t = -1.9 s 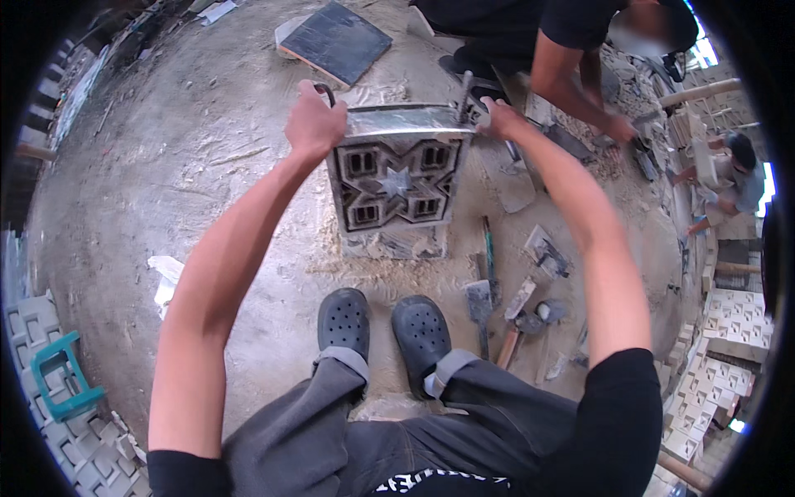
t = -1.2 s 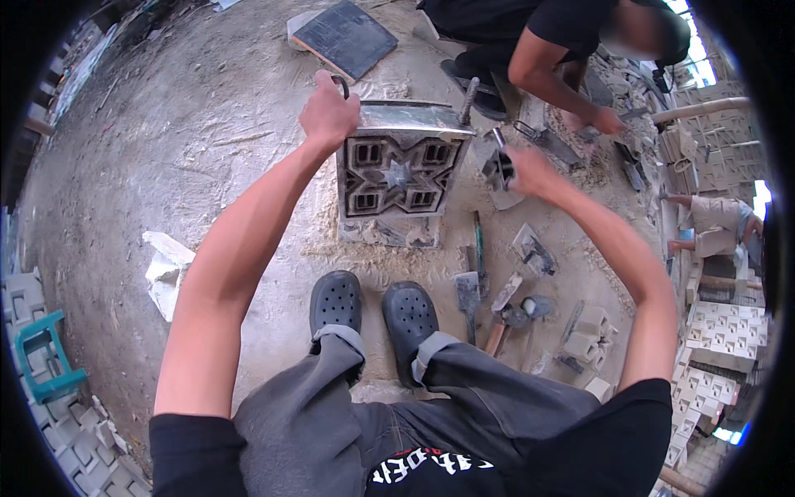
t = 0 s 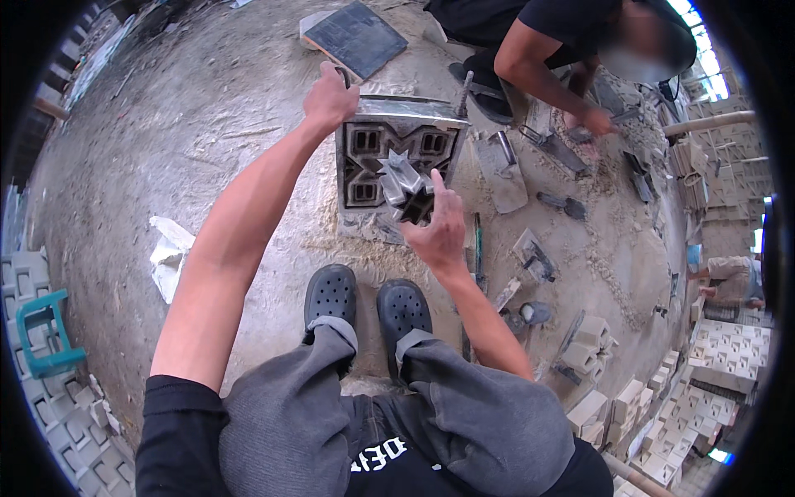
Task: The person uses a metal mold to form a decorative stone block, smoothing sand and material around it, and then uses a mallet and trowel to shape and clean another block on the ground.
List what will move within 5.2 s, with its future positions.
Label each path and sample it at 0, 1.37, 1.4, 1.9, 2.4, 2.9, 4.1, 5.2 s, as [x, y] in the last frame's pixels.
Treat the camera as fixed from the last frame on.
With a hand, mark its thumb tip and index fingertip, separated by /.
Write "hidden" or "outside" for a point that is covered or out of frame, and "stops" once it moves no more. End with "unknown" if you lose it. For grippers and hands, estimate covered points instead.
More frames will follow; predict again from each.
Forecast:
square metal block mold: [397, 152] [397, 156] [398, 156] [397, 158] [398, 156] [398, 158] [399, 158] [402, 179]
star-shaped metal insert: [409, 193] [398, 185] [398, 185] [397, 181] [398, 171] [394, 167] [395, 166] hidden
left hand: [356, 86]/[330, 74] [353, 89]/[330, 77] [353, 89]/[329, 77] [355, 91]/[331, 78] [354, 88]/[332, 77] [352, 89]/[328, 77] [357, 86]/[329, 75] [354, 163]/[328, 141]
right hand: [409, 216]/[436, 174] [376, 198]/[419, 190] [377, 199]/[419, 189] [383, 195]/[464, 175] [400, 187]/[466, 156] [398, 174]/[466, 153] [397, 176]/[461, 159] [461, 129]/[443, 148]

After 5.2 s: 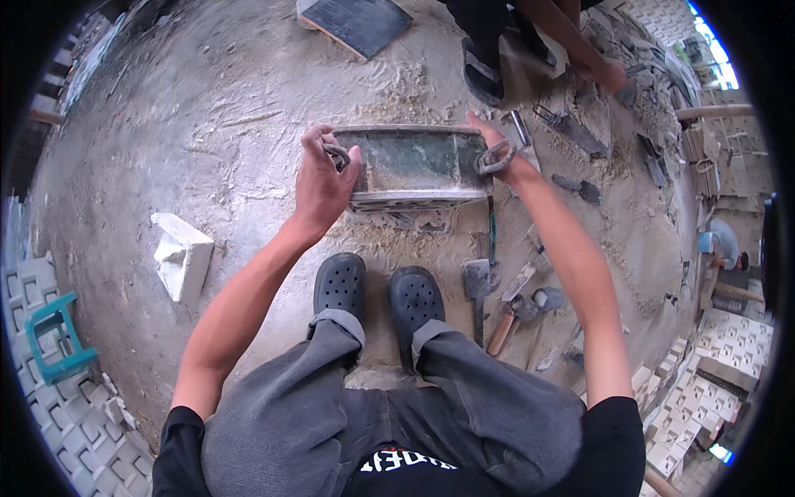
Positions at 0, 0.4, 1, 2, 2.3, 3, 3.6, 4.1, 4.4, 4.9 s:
square metal block mold: [410, 165] [403, 168] [404, 166] [410, 134] [410, 136] [410, 138] [410, 145] [408, 165] stops
left hand: [357, 151]/[328, 129] [308, 114]/[312, 139] [348, 139]/[342, 144] [362, 134]/[355, 128] [363, 135]/[351, 129] [363, 140]/[348, 135] [361, 152]/[346, 150] [359, 176]/[343, 169] [358, 181]/[342, 174] [353, 182]/[336, 168]
right hand: [472, 110]/[452, 130] [484, 117]/[463, 137] [460, 128]/[451, 133] [453, 146]/[461, 142] [452, 155]/[463, 150] [454, 153]/[464, 156] [455, 166]/[465, 168] [452, 189]/[462, 191] [451, 193]/[461, 192] [447, 195]/[459, 194]

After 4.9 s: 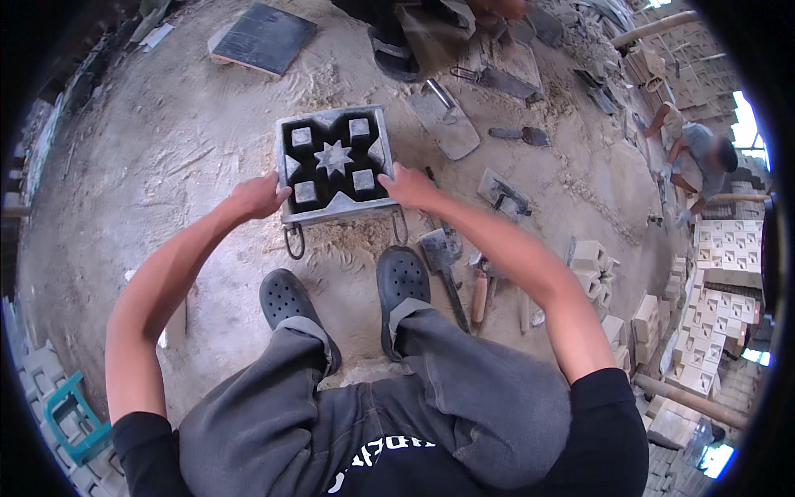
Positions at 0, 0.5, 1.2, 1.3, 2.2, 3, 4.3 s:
left hand: [289, 191]/[272, 182] [239, 189]/[233, 171] [210, 193]/[214, 163] [191, 190]/[195, 166] unknown
right hand: [381, 177]/[395, 173] [453, 190]/[455, 172] [498, 211]/[501, 205] [507, 235]/[510, 229] outside outside outside

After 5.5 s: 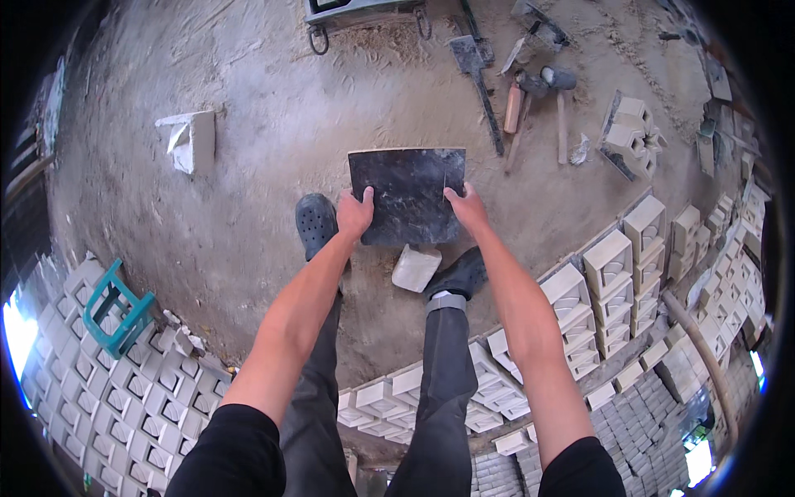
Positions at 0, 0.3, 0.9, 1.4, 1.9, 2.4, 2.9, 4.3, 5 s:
left hand: [371, 189]/[354, 195] [374, 191]/[353, 191] [372, 193]/[352, 196] [371, 201]/[348, 194] [249, 316]/[261, 315] [138, 353]/[153, 355] [153, 363]/[166, 336] unknown
right hand: [446, 190]/[465, 183] [438, 196]/[458, 188] [436, 194]/[458, 177] [450, 227]/[482, 212] [535, 382]/[549, 370] [521, 461]/[533, 448] [565, 416]/[565, 407] [719, 316]/[704, 288] [714, 298]/[698, 287]

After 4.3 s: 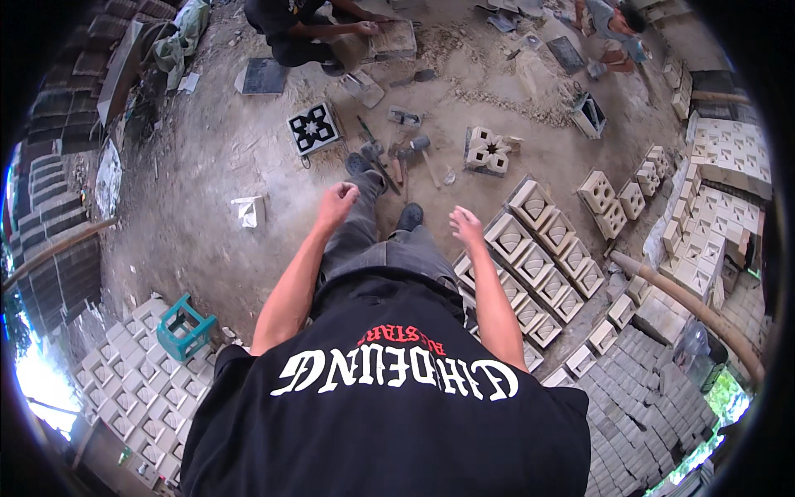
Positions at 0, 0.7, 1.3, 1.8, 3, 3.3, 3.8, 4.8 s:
left hand: [357, 188]/[357, 189] [304, 188]/[306, 193] [342, 218]/[343, 221] [374, 223]/[371, 235] [378, 222]/[370, 232] [385, 239]/[380, 246] [398, 263]/[390, 260] [395, 142]/[382, 143]
right hand: [454, 210]/[455, 205] [461, 206]/[466, 208] [472, 169]/[474, 168] [393, 172]/[394, 169] [404, 161]/[406, 160] [485, 168]/[492, 171] [509, 236]/[512, 238] [406, 170]/[411, 172]

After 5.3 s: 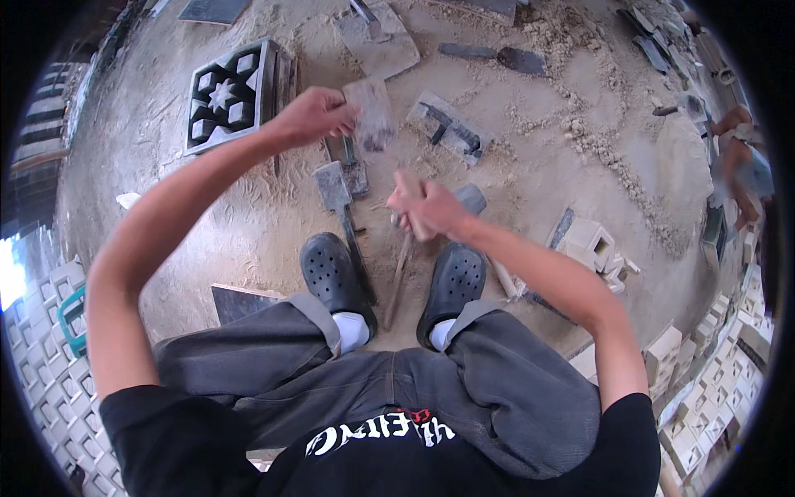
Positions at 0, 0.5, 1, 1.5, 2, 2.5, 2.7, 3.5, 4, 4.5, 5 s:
wooden-handled scraper trowel: [390, 159] [511, 181] [508, 216] [523, 212] [523, 212] [523, 212] [523, 212] [539, 205] [515, 167] [678, 143] [680, 243]
dark-headed mallet: [405, 242] [412, 233] [414, 223] [382, 113] [380, 108] [378, 103] [379, 106] [370, 103] stops
grey rubber mallet with white tip: [468, 201] [468, 201] [468, 201] [468, 182] [450, 75] [438, 71] stops
left hand: [361, 114]/[347, 130] [415, 246]/[425, 214] [415, 237]/[415, 205] [391, 123]/[381, 96] [373, 118]/[365, 90] [367, 108]/[379, 80] [366, 118]/[379, 88] [390, 162]/[402, 146] [315, 80]/[305, 82] [332, 138]/[320, 133] [413, 151]/[441, 124]
right hand: [390, 204]/[400, 202] [501, 218]/[519, 222] [487, 239]/[498, 229] [489, 213]/[496, 217] [468, 105]/[476, 105] [512, 155]/[517, 155] [536, 198]/[543, 207] [510, 230]/[520, 242] [526, 212]/[533, 222] [614, 191]/[619, 192] [642, 257]/[641, 262]

